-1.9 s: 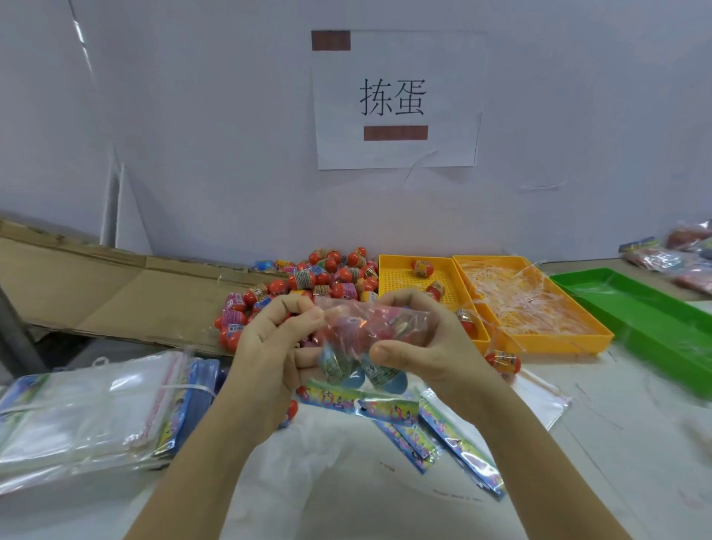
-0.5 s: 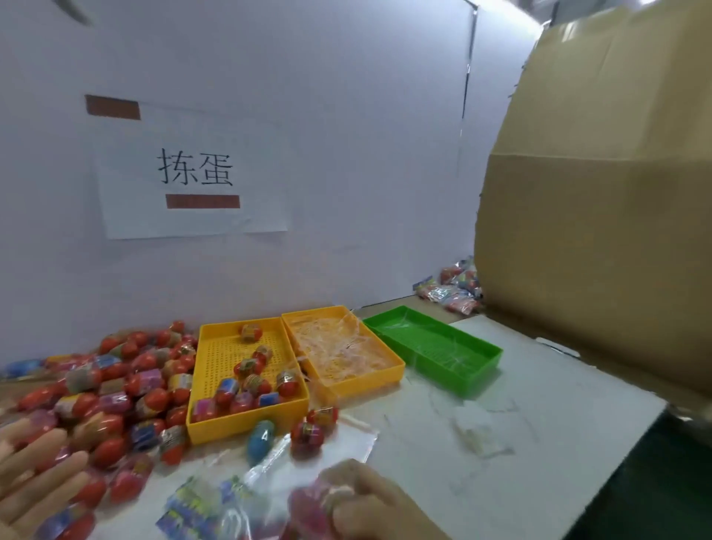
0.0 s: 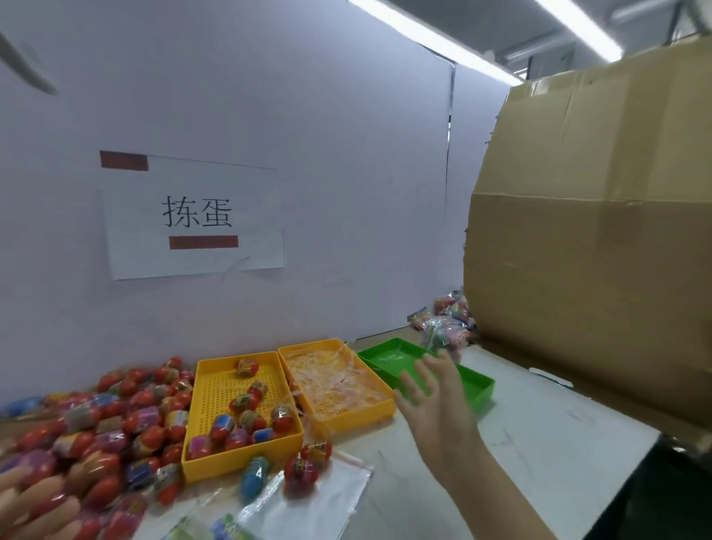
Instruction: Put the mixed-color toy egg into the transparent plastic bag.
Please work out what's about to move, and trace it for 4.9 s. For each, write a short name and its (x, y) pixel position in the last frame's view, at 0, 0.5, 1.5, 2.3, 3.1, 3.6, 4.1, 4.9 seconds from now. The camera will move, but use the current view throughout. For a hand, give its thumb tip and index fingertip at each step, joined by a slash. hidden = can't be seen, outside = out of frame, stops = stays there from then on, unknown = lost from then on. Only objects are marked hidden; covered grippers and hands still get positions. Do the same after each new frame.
transparent bag with colorful header: (300, 503) (300, 503) (217, 392) (86, 499) (36, 504) (31, 479) (109, 492) (94, 480)
red toy egg with pink wrapper: hidden hidden hidden hidden (145, 449) outside (136, 450) (135, 428)

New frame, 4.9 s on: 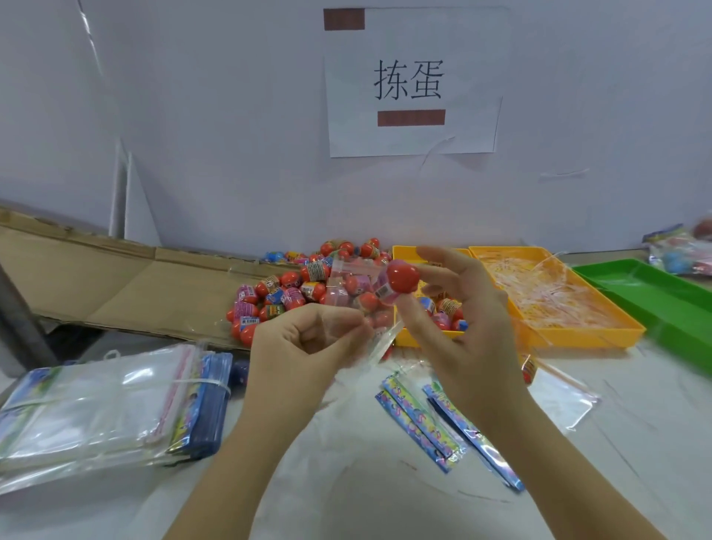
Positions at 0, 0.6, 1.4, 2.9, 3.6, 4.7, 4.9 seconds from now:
transparent bag with colorful header: (356, 317) (354, 324) (352, 328) (324, 301) (380, 328) (397, 337) (398, 338)
red toy egg with pink wrapper: (396, 281) (373, 307) (347, 334) (316, 331) (355, 353) (362, 361) (366, 363)
red toy egg with green wrapper: hidden hidden hidden hidden (438, 259) (450, 271) (483, 276)
left hand: (371, 334)/(370, 313) (389, 329)/(381, 286) (350, 317)/(359, 299) (329, 310)/(317, 281) (405, 362)/(372, 298) (395, 367)/(398, 316) (402, 371)/(390, 297)
right hand: (395, 295)/(414, 255) (376, 313)/(373, 292) (343, 363)/(358, 284) (380, 334)/(379, 297) (472, 252)/(456, 244) (490, 247)/(456, 252) (540, 245)/(487, 242)

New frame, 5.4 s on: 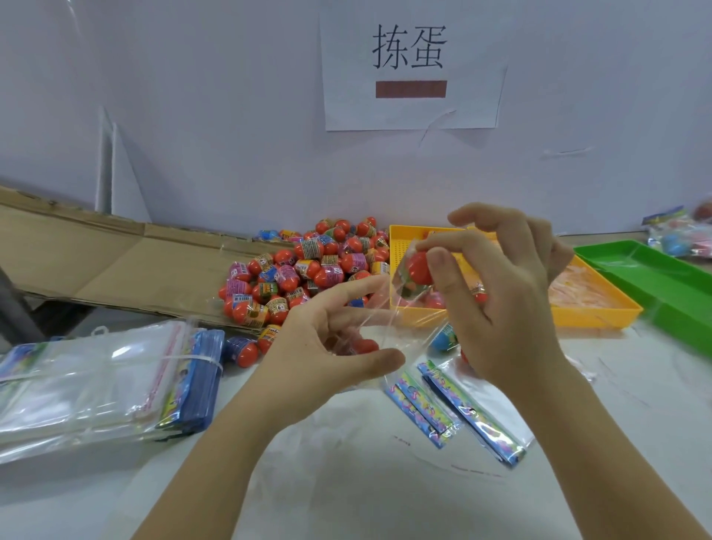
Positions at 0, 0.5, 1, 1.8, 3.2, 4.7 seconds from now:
transparent bag with colorful header: (389, 317) (392, 320) (396, 323) (399, 324) (407, 321) (386, 309)
red toy egg with pink wrapper: (360, 346) (356, 350) (359, 355) (363, 354) (369, 356) (363, 326)
red toy egg with green wrapper: (416, 274) (426, 274) (468, 242) (439, 274) (477, 238) (391, 297)
left hand: (404, 360)/(390, 277) (396, 344)/(398, 288) (399, 346)/(402, 289) (418, 385)/(405, 295) (422, 398)/(410, 288) (407, 333)/(396, 252)
right hand: (439, 242)/(418, 245) (450, 242)/(433, 254) (505, 212)/(471, 224) (471, 233)/(438, 258) (516, 200)/(483, 220) (375, 295)/(367, 267)

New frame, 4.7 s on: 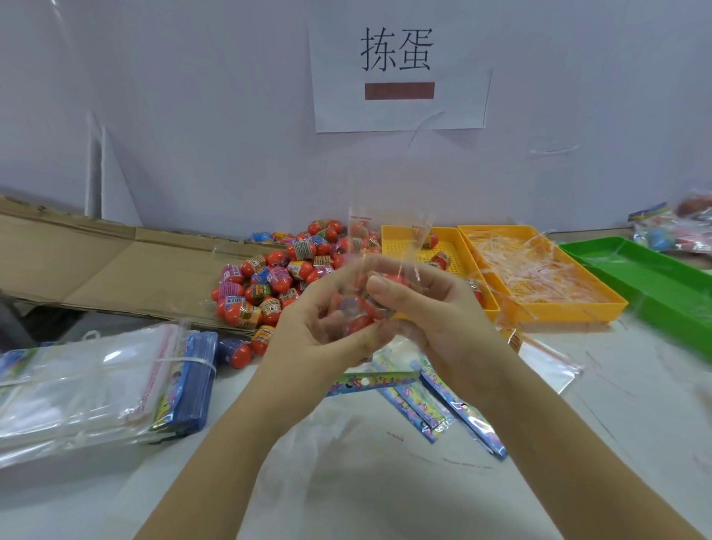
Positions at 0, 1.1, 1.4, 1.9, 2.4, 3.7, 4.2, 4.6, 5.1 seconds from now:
transparent bag with colorful header: (376, 306) (338, 275) (249, 246) (308, 256) (350, 280) (358, 305) (335, 294) (346, 296) (369, 306)
red toy egg with pink wrapper: (354, 323) (310, 302) (233, 272) (281, 288) (324, 313) (328, 334) (327, 331) (329, 332) (332, 335)
red toy egg with green wrapper: (380, 294) (299, 267) (279, 260) (318, 275) (355, 311) (354, 312) (317, 278) (329, 288) (352, 303)
red toy egg with dark wrapper: hidden hidden hidden (347, 338) (456, 213) hidden (357, 326) (360, 337) (370, 348)
blue toy egg with green wrapper: (437, 332) (437, 332) (437, 332) (437, 332) (437, 332) hidden (437, 335) (449, 257) (401, 255)
left hand: (397, 330)/(385, 250) (359, 306)/(355, 276) (274, 258)/(279, 254) (337, 293)/(315, 245) (381, 331)/(351, 282) (390, 329)/(376, 298) (353, 280)/(341, 263) (358, 298)/(354, 288) (383, 318)/(379, 290)
right hand: (364, 292)/(357, 266) (369, 283)/(377, 243) (352, 313)/(337, 284) (330, 341)/(338, 320) (456, 230)/(456, 179) (380, 289)/(343, 293) (440, 335)/(417, 319) (439, 259)/(451, 227) (408, 261)/(407, 226)

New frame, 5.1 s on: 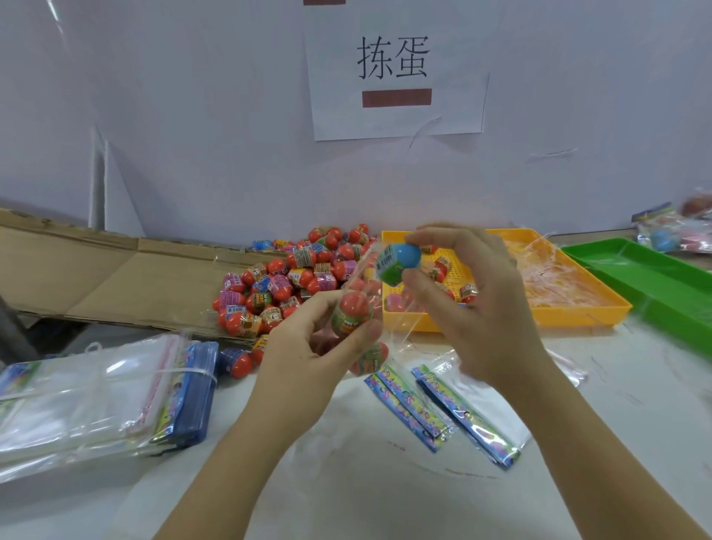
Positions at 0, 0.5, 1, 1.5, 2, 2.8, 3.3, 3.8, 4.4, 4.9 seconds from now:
transparent bag with colorful header: (367, 315) (372, 324) (371, 329) (375, 343) (360, 320) (361, 318) (362, 320) (363, 321) (357, 349) (366, 383)
red toy egg with pink wrapper: (330, 345) (333, 347) (336, 351) (340, 355) (343, 358) (348, 351) (349, 351) (352, 350) (344, 379) (357, 409)
red toy egg with green wrapper: (349, 313) (359, 323) (355, 325) (358, 333) (339, 308) (352, 303) (342, 308) (342, 306) (347, 336) (373, 366)
red toy egg with dark wrapper: (368, 357) (379, 368) (373, 365) (380, 378) (377, 355) (384, 351) (392, 347) (397, 342) (383, 384) (385, 418)
blue toy egg with green wrapper: (398, 263) (394, 304) (396, 312) (403, 339) (380, 301) (381, 316) (379, 308) (379, 302) (382, 340) (395, 373)
left hand: (380, 327)/(377, 299) (390, 335)/(388, 308) (384, 333)/(381, 305) (385, 337)/(387, 316) (359, 311)/(366, 290) (340, 289)/(364, 266) (292, 273)/(324, 263) (304, 279)/(315, 280) (323, 292)/(325, 260) (370, 312)/(365, 263)
right hand: (405, 269)/(403, 235) (404, 304)/(382, 287) (395, 292)/(385, 295) (382, 345)/(388, 330) (425, 278)/(443, 191) (375, 296)/(391, 229) (379, 301)/(372, 292) (386, 289)/(375, 284) (386, 278)/(397, 243) (376, 290)/(369, 278)

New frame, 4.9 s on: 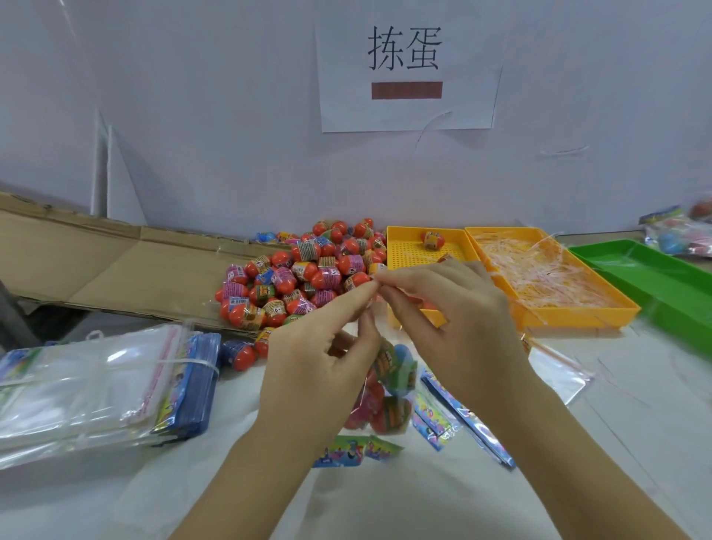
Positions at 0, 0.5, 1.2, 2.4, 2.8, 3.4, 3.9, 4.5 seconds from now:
transparent bag with colorful header: (373, 379) (377, 386) (330, 355) hidden hidden (327, 318) (331, 321) (346, 326)
red toy egg with pink wrapper: (363, 405) (367, 411) (311, 373) hidden hidden (309, 352) (318, 342) (335, 351)
red toy egg with green wrapper: (380, 362) (388, 367) (320, 328) hidden hidden (314, 311) (322, 306) (331, 310)
red toy egg with dark wrapper: (392, 415) (394, 421) (351, 379) hidden hidden (347, 350) (354, 346) (372, 352)
blue toy egg with green wrapper: (402, 370) (404, 375) (350, 337) hidden hidden (343, 312) (354, 311) (363, 315)
thin adhesive backing strip: hidden (396, 307) (440, 300) (551, 261) hidden hidden hidden hidden
left hand: (378, 307)/(375, 257) (380, 314)/(390, 281) (299, 287)/(311, 266) unknown
right hand: (385, 285)/(378, 273) (417, 270)/(416, 287) (490, 316)/(493, 315) (567, 255)/(584, 270) (534, 206)/(560, 259) (334, 317)/(334, 290) (356, 292)/(362, 298) (377, 303)/(373, 285)

